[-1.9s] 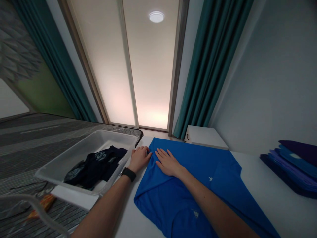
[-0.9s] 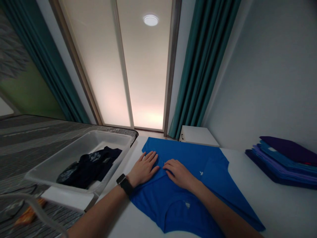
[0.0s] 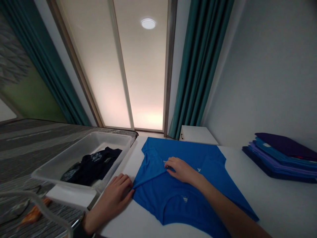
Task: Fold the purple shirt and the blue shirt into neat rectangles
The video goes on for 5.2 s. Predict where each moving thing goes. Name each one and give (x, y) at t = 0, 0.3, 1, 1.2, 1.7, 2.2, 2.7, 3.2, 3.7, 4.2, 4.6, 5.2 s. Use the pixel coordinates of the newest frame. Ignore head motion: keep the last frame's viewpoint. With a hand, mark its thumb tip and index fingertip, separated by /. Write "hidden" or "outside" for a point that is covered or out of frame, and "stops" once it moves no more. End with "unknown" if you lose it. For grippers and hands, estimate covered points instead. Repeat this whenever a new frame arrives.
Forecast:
left hand: (133, 189)/(131, 192) (132, 190)/(130, 193) (132, 190)/(131, 193) (131, 190)/(130, 194) (145, 163)/(150, 157) (149, 163)/(150, 154) (145, 161)/(147, 153) (139, 157)/(144, 151) (140, 155)/(144, 150) (141, 162)/(142, 154) (138, 183)/(144, 170) (131, 188)/(129, 193)
right hand: (169, 169)/(165, 169) (167, 172)/(165, 173) (165, 172)/(163, 173) (166, 172)/(165, 175) (164, 166)/(158, 162) (150, 158)/(147, 153) (147, 162)/(149, 151) (145, 163)/(145, 152) (143, 168)/(144, 155) stops

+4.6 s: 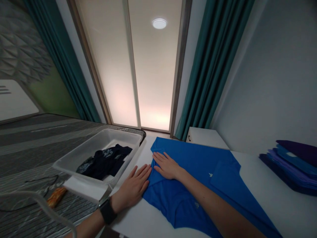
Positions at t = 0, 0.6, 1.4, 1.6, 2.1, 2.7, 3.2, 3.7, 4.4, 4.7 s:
left hand: (148, 182)/(154, 170) (142, 186)/(140, 191) (141, 188)/(139, 193) (140, 188)/(138, 193) (154, 186)/(157, 170) (164, 194)/(166, 173) (177, 204)/(183, 181) (177, 204)/(183, 182) (178, 210)/(184, 186) (179, 215)/(185, 190)
right hand: (154, 167)/(152, 157) (154, 167)/(152, 156) (152, 171)/(150, 158) (150, 175)/(149, 161) (165, 171)/(164, 158) (172, 176)/(171, 161) (203, 206)/(198, 182) (203, 207)/(198, 183) (205, 213)/(199, 186) (207, 220)/(201, 191)

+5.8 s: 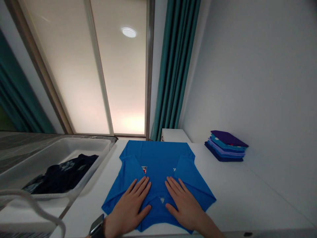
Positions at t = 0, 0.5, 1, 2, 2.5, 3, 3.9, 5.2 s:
left hand: (149, 206)/(154, 183) (151, 186)/(155, 169) (136, 152)/(135, 146) (131, 147)/(131, 143) (130, 147)/(130, 143) (139, 150)/(136, 145) (137, 155)/(134, 148) (132, 143)/(132, 140)
right hand: (165, 204)/(164, 181) (165, 182)/(163, 169) (176, 155)/(177, 149) (179, 149)/(183, 145) (180, 150)/(183, 145) (176, 153)/(179, 147) (177, 156)/(180, 150) (169, 150)/(170, 146)

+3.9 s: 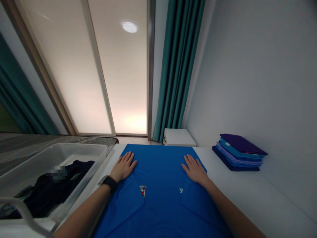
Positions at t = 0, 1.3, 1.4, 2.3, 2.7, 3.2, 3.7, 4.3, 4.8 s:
left hand: (136, 162)/(134, 154) (131, 148)/(132, 144) (131, 148)/(132, 144) (130, 148)/(130, 144) (130, 148)/(130, 144) (130, 148)/(130, 144) (123, 146)/(126, 145) (129, 144)/(129, 146) (130, 141)/(130, 143)
right hand: (182, 164)/(185, 157) (172, 157)/(173, 151) (172, 157)/(173, 151) (177, 154)/(179, 149) (186, 152)/(189, 147) (179, 154)/(181, 148) (156, 164)/(154, 157) stops

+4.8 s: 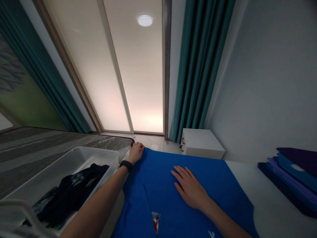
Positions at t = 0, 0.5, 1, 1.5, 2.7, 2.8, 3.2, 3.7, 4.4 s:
left hand: (144, 147)/(144, 149) (158, 174)/(158, 177) (160, 172)/(161, 174) (163, 174)/(161, 176) (163, 173)/(161, 175) (163, 173)/(161, 175) (163, 173)/(161, 176) (163, 174)/(161, 176) (142, 151)/(144, 152)
right hand: (174, 183)/(170, 171) (175, 183)/(171, 170) (175, 183)/(171, 172) (178, 180)/(173, 166) (225, 158)/(222, 160) (226, 158)/(223, 159) (220, 169)/(217, 170) (208, 192)/(203, 191) (204, 193)/(198, 185)

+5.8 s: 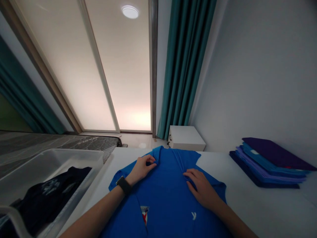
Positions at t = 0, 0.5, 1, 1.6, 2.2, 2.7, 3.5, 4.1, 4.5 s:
blue T-shirt: (167, 208) (169, 206) (169, 205) (169, 204) (169, 204) (169, 204) (168, 196) (168, 196) (167, 199)
left hand: (156, 164)/(155, 163) (157, 167)/(156, 166) (156, 167)/(156, 166) (156, 167)/(156, 166) (157, 166)/(156, 166) (156, 165)/(156, 165) (130, 126)/(128, 125) (129, 133)/(128, 133) (127, 141)/(126, 141)
right hand: (188, 181)/(182, 176) (190, 178)/(184, 171) (203, 157)/(199, 154) (196, 153)/(195, 151) (199, 156)/(200, 158) (202, 154)/(199, 153) (208, 132)/(207, 132) (206, 137)/(205, 135) (207, 146)/(206, 145)

